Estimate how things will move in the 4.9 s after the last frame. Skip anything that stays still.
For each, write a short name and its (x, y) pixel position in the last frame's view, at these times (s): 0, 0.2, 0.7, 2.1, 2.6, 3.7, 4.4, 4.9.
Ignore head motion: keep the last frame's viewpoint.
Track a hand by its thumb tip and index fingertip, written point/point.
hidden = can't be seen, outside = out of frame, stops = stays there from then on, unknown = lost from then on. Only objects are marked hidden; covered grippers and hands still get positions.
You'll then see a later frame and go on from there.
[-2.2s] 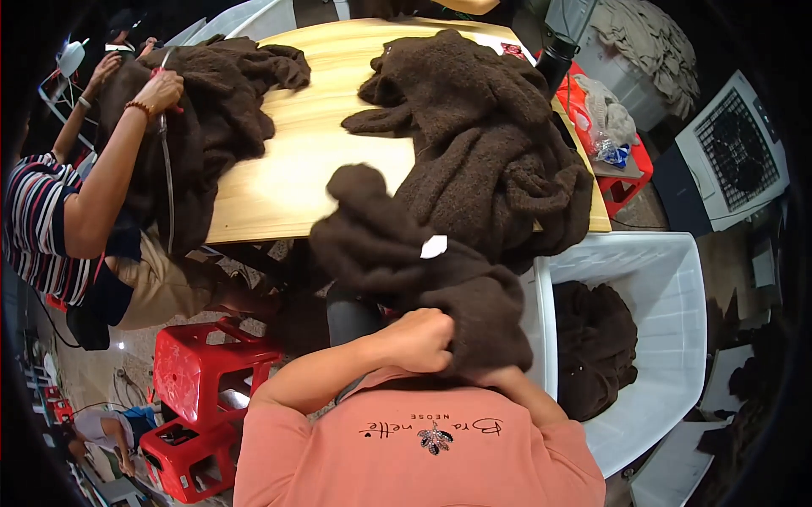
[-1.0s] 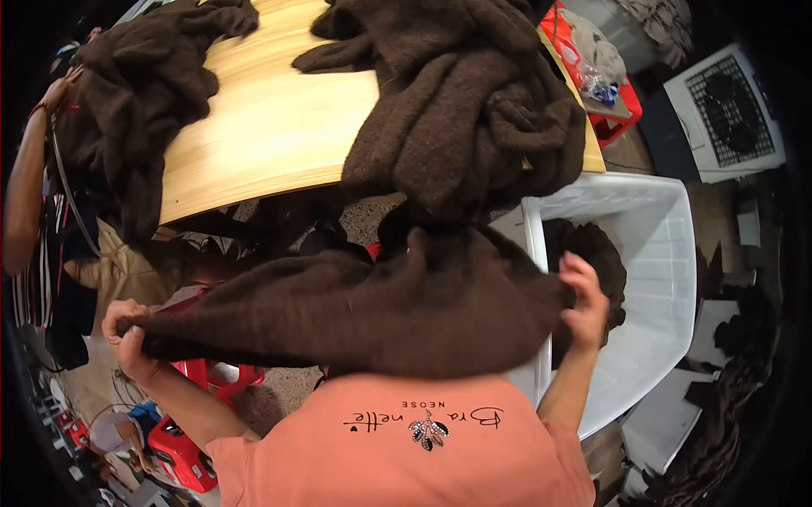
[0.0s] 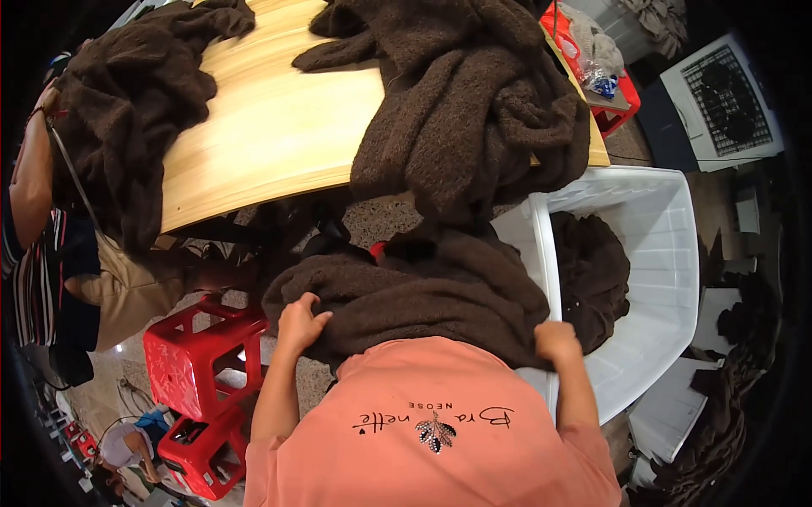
dark brown knit cardigan: (412, 298) (407, 294) (375, 286) (438, 292) (426, 278) (411, 274) (405, 276) (402, 273)
left hand: (328, 315)/(316, 302) (330, 315)/(317, 302) (343, 313)/(328, 308) (276, 318)/(272, 312) (371, 305)/(362, 286) (372, 284)/(374, 273) (371, 287)/(375, 278) (360, 294)/(368, 283)
right hand: (541, 342)/(541, 340) (498, 296)/(498, 284) (486, 225)/(500, 218) (574, 287)/(581, 272) (453, 243)/(465, 221) (423, 309)/(413, 301) (393, 287)/(387, 279) (382, 296)/(377, 290)

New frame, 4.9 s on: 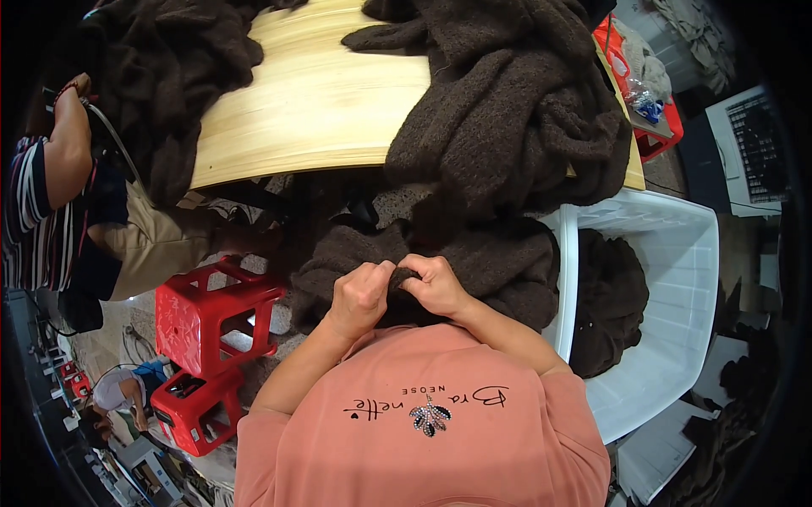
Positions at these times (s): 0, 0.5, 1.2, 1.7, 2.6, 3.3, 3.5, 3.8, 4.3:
left hand: (380, 277)/(390, 268) (387, 278)/(390, 270) (395, 285)/(396, 273) (401, 294)/(400, 294) (404, 275)/(407, 276) (391, 278)/(399, 270) (387, 280)/(397, 268) (387, 281)/(396, 271) (378, 267)/(388, 257)
right hand: (401, 283)/(398, 276) (413, 281)/(404, 271) (408, 283)/(410, 282) (407, 281)/(412, 280) (420, 286)/(416, 285) (411, 285)/(405, 275) (411, 284)/(409, 274) (412, 285)/(405, 277) (409, 269)/(416, 269)

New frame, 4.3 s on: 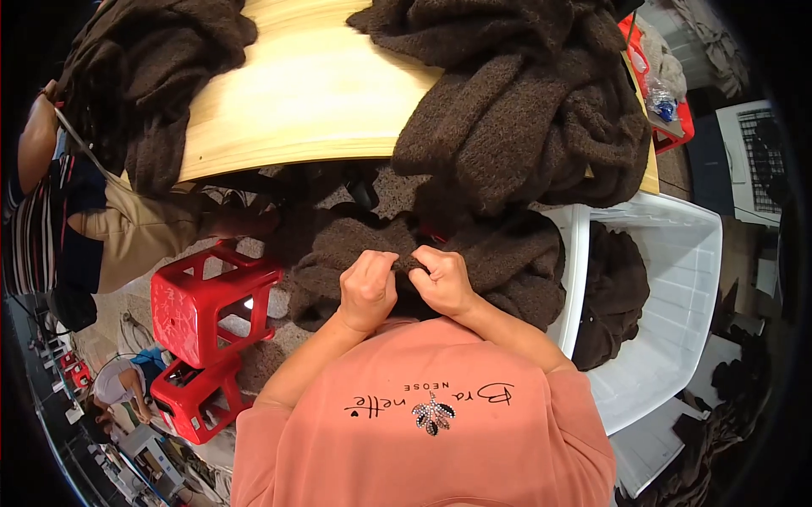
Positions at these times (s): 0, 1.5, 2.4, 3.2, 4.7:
left hand: (385, 266)/(395, 256) (401, 283)/(401, 282) (402, 284)/(404, 282) (408, 273)/(407, 279) (383, 282)/(398, 269)
right hand: (417, 268)/(425, 269) (415, 284)/(415, 279) (414, 285)/(416, 274) (426, 286)/(423, 282) (419, 281)/(412, 272)

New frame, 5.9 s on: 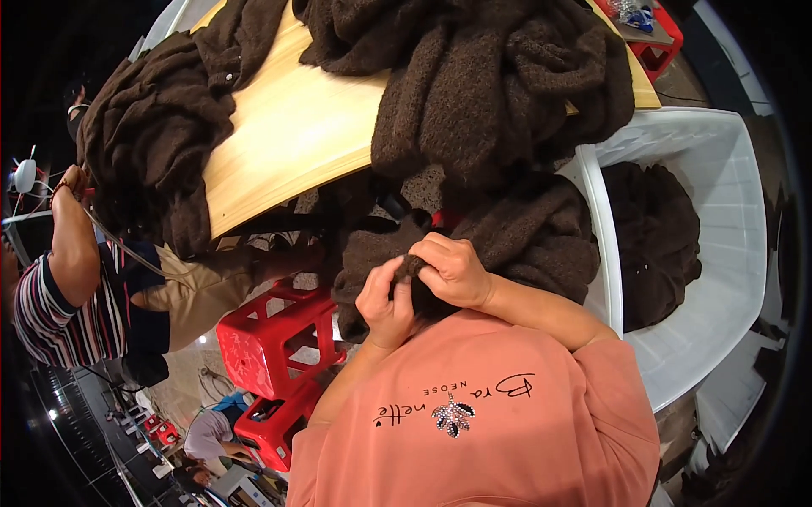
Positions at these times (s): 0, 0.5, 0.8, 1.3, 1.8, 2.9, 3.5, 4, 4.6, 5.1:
dark brown knit cardigan: (469, 251) (449, 256) (449, 256) (452, 254) (451, 255) (448, 250) (448, 251) (445, 256) (451, 255) (450, 260)
left hand: (398, 276)/(401, 263) (396, 272)/(393, 266) (408, 278)/(405, 272) (406, 272)/(408, 274) (384, 273)/(380, 269) (414, 278)/(416, 268) (411, 276)/(411, 271) (402, 274)/(398, 273) (411, 284)/(411, 281) (388, 278)/(387, 268)
right hand: (422, 267)/(418, 260) (451, 234)/(446, 228) (438, 277)/(426, 251) (418, 264)/(420, 251) (481, 232)/(474, 221) (438, 278)/(425, 271) (437, 274)/(432, 267) (461, 244)/(454, 233) (430, 270)/(428, 261) (480, 249)/(484, 242)

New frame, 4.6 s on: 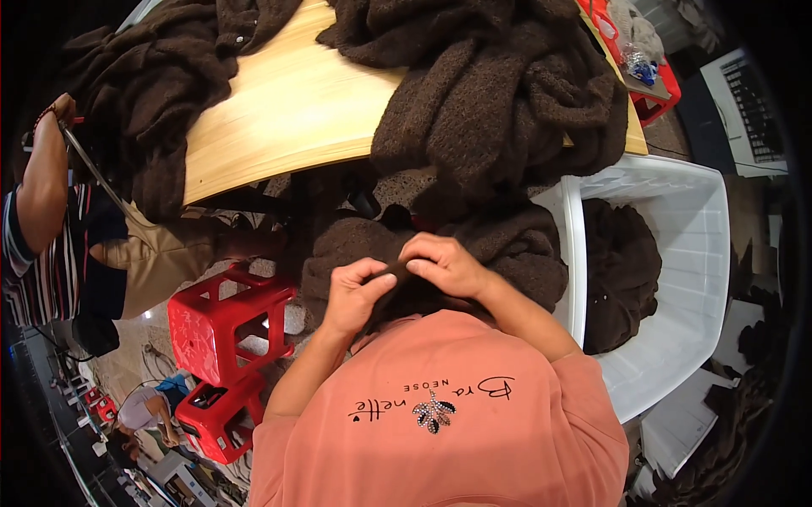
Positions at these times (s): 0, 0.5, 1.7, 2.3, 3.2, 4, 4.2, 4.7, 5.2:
left hand: (392, 280)/(393, 278) (371, 271)/(371, 260) (400, 275)/(403, 266) (398, 269)/(402, 264) (371, 270)/(371, 269) (399, 270)/(405, 268) (399, 274)/(403, 267) (392, 272)/(395, 263) (393, 269)/(390, 265)
right hand: (412, 269)/(410, 260) (459, 257)/(463, 251) (418, 276)/(411, 268) (420, 275)/(415, 266) (454, 257)/(451, 249) (418, 283)/(418, 280) (414, 281)/(412, 279) (416, 276)/(411, 269) (421, 276)/(415, 265)

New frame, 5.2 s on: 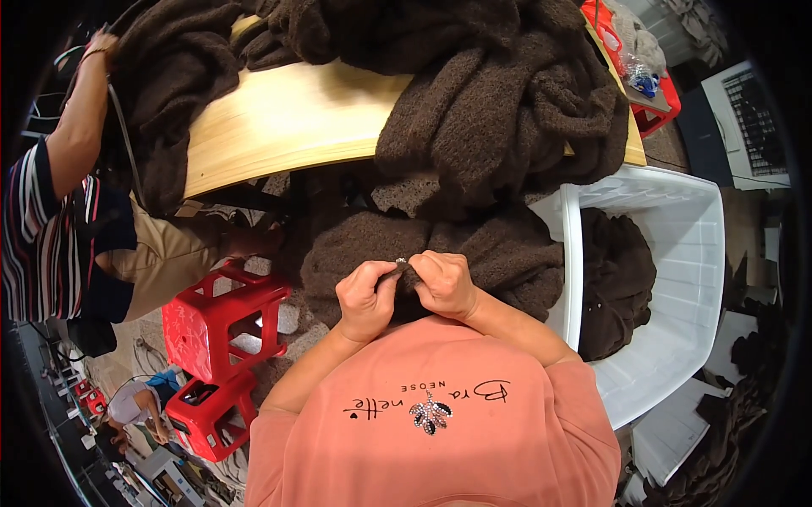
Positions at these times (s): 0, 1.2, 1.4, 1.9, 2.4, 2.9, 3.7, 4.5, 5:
dark brown knit cardigan: (429, 253) (593, 318) (544, 385) (488, 310) (470, 304) (486, 292) (492, 267) stops
dark brown knit cardigan: (396, 32) (396, 32) (396, 32) (396, 32) (396, 32) (396, 32) outside (401, 29) (368, 96)
left hand: (393, 270)/(391, 266) (550, 241)/(545, 223) (331, 394)/(314, 346) (255, 285)/(253, 282) (336, 263)/(322, 239) (406, 285)/(403, 260) (349, 11)/outside (453, 176)/(460, 156) (498, 301)/(506, 270)
right hand: (421, 277)/(415, 267) (428, 356)/(412, 344) (467, 339)/(454, 323) (501, 376)/(496, 357) (468, 249)/(483, 231) (534, 321)/(552, 323) (495, 271)/(506, 252) (499, 263)/(507, 250) (464, 263)/(452, 241)

